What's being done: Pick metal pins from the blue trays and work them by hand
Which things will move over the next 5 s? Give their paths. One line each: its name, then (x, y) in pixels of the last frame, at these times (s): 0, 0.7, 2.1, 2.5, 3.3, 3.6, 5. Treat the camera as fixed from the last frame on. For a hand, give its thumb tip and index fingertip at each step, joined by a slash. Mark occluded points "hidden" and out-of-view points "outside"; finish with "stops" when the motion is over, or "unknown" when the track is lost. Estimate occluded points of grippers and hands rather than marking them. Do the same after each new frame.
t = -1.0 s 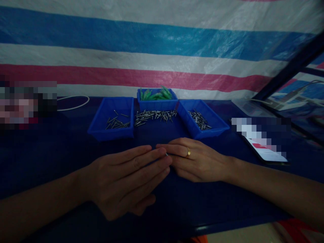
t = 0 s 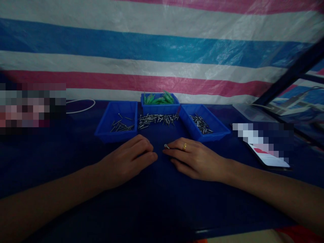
silver metal pin: (167, 146) (165, 155) hidden hidden hidden hidden hidden
left hand: (151, 158)/(155, 159) (160, 157)/(160, 153) (161, 171)/(159, 169) (161, 170)/(158, 169) (160, 170)/(157, 168) (159, 169)/(156, 166) (153, 155)/(154, 148)
right hand: (174, 161)/(163, 154) (172, 166)/(166, 161) (162, 149)/(163, 128) (161, 148)/(165, 129) (163, 149)/(164, 130) (165, 149)/(163, 132) (170, 163)/(159, 156)

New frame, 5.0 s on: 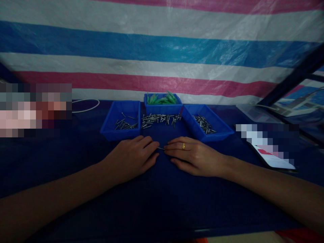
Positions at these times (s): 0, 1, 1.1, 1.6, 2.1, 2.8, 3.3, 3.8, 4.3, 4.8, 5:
silver metal pin: (161, 149) (162, 150) (161, 151) (163, 151) (163, 151) (163, 152) (165, 152) (167, 156) (169, 154) (168, 153) (167, 150)
left hand: (156, 154)/(157, 147) (157, 153)/(157, 151) (157, 152)/(157, 151) (157, 153)/(157, 152) (159, 153)/(160, 149) (159, 155)/(159, 153) (157, 162)/(159, 163) (164, 158)/(163, 156) (159, 156)/(157, 158) (158, 153)/(156, 156) (159, 152)/(157, 154)
right hand: (173, 162)/(162, 155) (174, 162)/(164, 156) (173, 162)/(165, 156) (174, 161)/(165, 156) (174, 161)/(164, 157) (175, 162)/(164, 158) (174, 162)/(165, 158) (172, 159)/(169, 158) (176, 156)/(177, 158) (174, 154)/(174, 155) (174, 152)/(174, 153)

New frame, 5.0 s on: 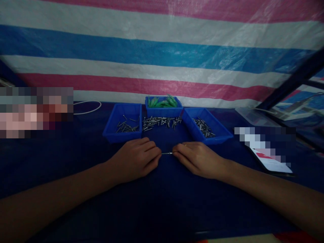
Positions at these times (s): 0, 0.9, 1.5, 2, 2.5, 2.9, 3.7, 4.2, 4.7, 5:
right hand: (175, 155)/(175, 156) (174, 158)/(173, 156) (173, 159)/(171, 150) (174, 160)/(171, 153) (174, 158)/(172, 156) (174, 156)/(173, 155) (176, 159)/(173, 158) (176, 169)/(162, 155) (179, 161)/(170, 157) (174, 158)/(172, 155)

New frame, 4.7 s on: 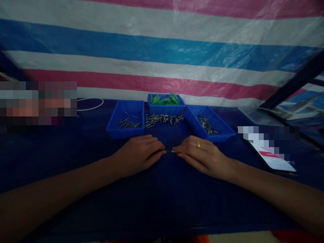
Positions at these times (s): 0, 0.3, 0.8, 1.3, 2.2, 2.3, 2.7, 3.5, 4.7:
silver metal pin: (170, 151) (170, 150) (174, 153) (170, 151) (170, 142) (172, 134) hidden hidden hidden
left hand: (164, 152)/(162, 153) (164, 152)/(164, 151) (163, 154)/(161, 154) (162, 150)/(161, 148) (159, 155)/(166, 148) (160, 158)/(166, 154) (159, 154)/(159, 153) stops
right hand: (181, 157)/(172, 153) (177, 154)/(174, 152) (179, 158)/(178, 156) (178, 156)/(179, 157) (178, 158)/(170, 155) (178, 153)/(169, 144) (177, 156)/(176, 122) (168, 151)/(169, 132) (168, 150)/(168, 131)

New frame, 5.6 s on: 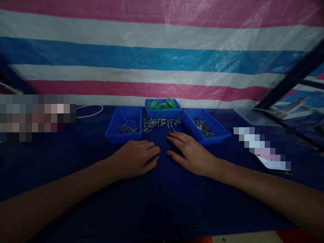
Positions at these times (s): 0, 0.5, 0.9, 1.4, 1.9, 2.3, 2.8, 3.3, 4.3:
silver metal pin: hidden (166, 138) (163, 147) (161, 155) (166, 156) (166, 155) (167, 154) (167, 156) (164, 154)
thin metal pin: hidden hidden (174, 138) (172, 142) (180, 135) (178, 129) stops
left hand: (157, 157)/(156, 157) (157, 157)/(155, 157) (157, 155)/(159, 149) (158, 157)/(158, 155) stops
right hand: (169, 153)/(166, 137) (172, 154)/(166, 144) (173, 159)/(164, 152) (173, 169)/(161, 161) (174, 155)/(178, 157) (173, 155)/(169, 145) (173, 157)/(173, 157) (174, 158)/(174, 160) (172, 157)/(167, 146)

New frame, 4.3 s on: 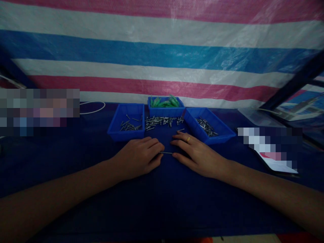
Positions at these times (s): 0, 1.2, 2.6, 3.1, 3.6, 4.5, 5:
silver metal pin: (167, 153) (164, 152) (162, 160) (167, 157) (167, 153) (170, 155) (170, 154)
left hand: (161, 154)/(161, 153) (159, 154)/(160, 153) (162, 160)/(163, 160) (163, 159)/(164, 157) (163, 155)/(163, 154) (161, 157)/(159, 157) (162, 156)/(158, 157)
right hand: (175, 156)/(169, 145) (173, 161)/(168, 142) (174, 157)/(170, 146) (173, 159)/(170, 136) (175, 161)/(170, 153) (177, 157)/(177, 158) (177, 156)/(179, 159)

